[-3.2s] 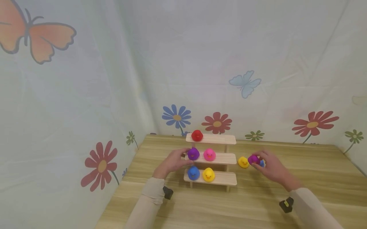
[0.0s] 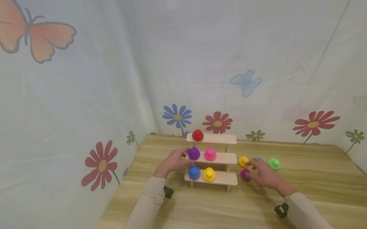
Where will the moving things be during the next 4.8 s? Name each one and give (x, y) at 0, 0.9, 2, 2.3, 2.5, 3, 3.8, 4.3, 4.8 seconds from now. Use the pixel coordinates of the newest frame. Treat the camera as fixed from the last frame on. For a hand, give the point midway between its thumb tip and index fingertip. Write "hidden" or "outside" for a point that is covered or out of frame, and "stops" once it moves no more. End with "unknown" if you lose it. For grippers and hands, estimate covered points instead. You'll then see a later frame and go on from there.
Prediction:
pink rubber duck: (210, 155) (210, 155) (210, 155) (210, 155) (210, 155) (210, 154) (216, 155) (230, 156) (243, 158)
right hand: (240, 168) (223, 161) (206, 153) (205, 154) (204, 154) (203, 154) (209, 156) (223, 156) (237, 157)

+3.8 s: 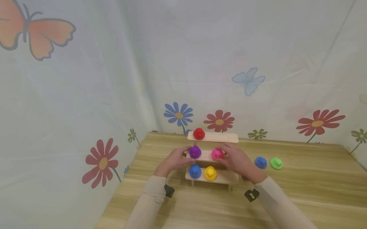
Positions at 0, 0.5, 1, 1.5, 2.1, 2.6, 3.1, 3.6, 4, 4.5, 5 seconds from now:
pink rubber duck: (217, 154) (232, 154) (246, 156) (259, 162) (265, 168) (268, 173) (269, 177) (268, 178) (267, 177) stops
right hand: (210, 155) (224, 154) (239, 156) (250, 162) (257, 167) (260, 171) (259, 176) stops

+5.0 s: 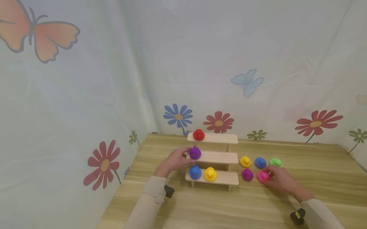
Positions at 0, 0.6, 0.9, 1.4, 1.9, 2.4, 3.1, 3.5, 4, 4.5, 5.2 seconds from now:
yellow rubber duck: (210, 174) (210, 174) (210, 174) (210, 174) (210, 174) (210, 174) (210, 174) (210, 174) (211, 175) (222, 174) (249, 173)
right hand: (257, 177) (253, 173) (249, 173) (240, 177) (229, 176) (217, 174) (205, 174) (204, 174) (205, 175) (216, 175) (243, 172)

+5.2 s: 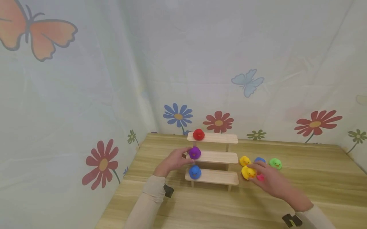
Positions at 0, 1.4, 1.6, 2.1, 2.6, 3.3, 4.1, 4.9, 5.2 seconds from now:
yellow rubber duck: (249, 172) (280, 172) (282, 173) (284, 177) (283, 178) (281, 179) stops
right hand: (243, 172) (272, 171) (275, 173) (277, 176) (277, 177) (274, 178) (274, 177) (259, 166) (250, 161)

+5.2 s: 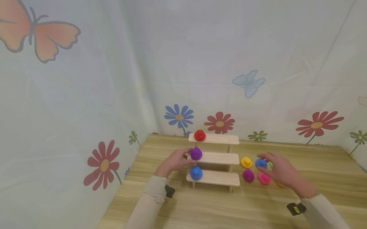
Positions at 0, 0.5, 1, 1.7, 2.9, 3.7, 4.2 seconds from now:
right hand: (251, 162) (238, 157) (225, 152) (213, 146) (200, 134) (195, 134) (194, 135)

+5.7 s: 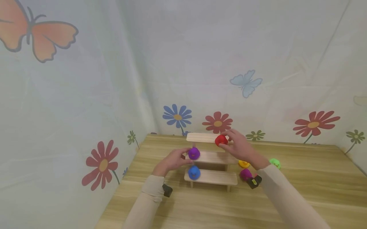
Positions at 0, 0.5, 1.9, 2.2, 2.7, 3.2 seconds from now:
red rubber duck: (221, 141) (230, 143) (252, 162) (252, 168) (253, 176) (254, 184)
right hand: (215, 141) (223, 144) (244, 163) (245, 168) (247, 176) (247, 185)

